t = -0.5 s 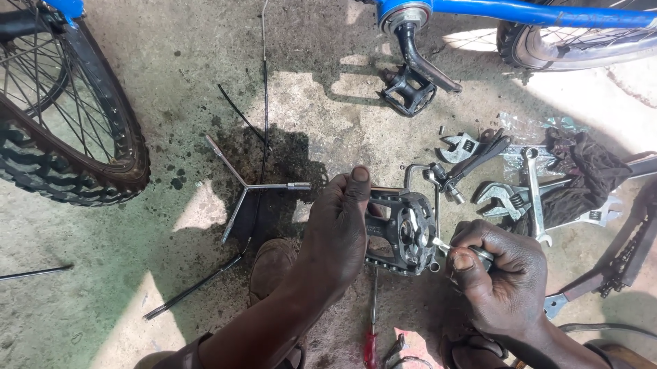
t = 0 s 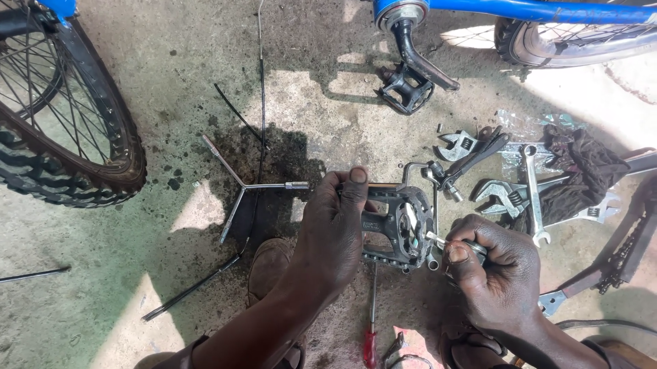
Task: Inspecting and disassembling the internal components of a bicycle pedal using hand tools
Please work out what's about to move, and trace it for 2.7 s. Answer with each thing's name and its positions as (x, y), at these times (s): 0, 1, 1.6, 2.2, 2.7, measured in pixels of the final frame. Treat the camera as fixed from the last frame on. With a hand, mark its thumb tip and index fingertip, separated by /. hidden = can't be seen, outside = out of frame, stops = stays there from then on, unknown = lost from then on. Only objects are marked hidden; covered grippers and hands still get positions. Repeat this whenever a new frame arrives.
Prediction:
black bicycle pedal without crank arm: (394, 227) (377, 264) (379, 267) (373, 260) (373, 268)
folding metal bike multi-tool: (473, 250) (426, 294) (418, 303) (436, 297) (438, 303)
left hand: (357, 177)/(370, 198) (364, 198)/(374, 225) (363, 201)/(379, 225) (364, 200)/(380, 214) (364, 202)/(374, 219)
right hand: (451, 246)/(452, 265) (393, 305)/(413, 271) (431, 297)/(411, 263) (413, 297)/(429, 291) (414, 301)/(428, 294)

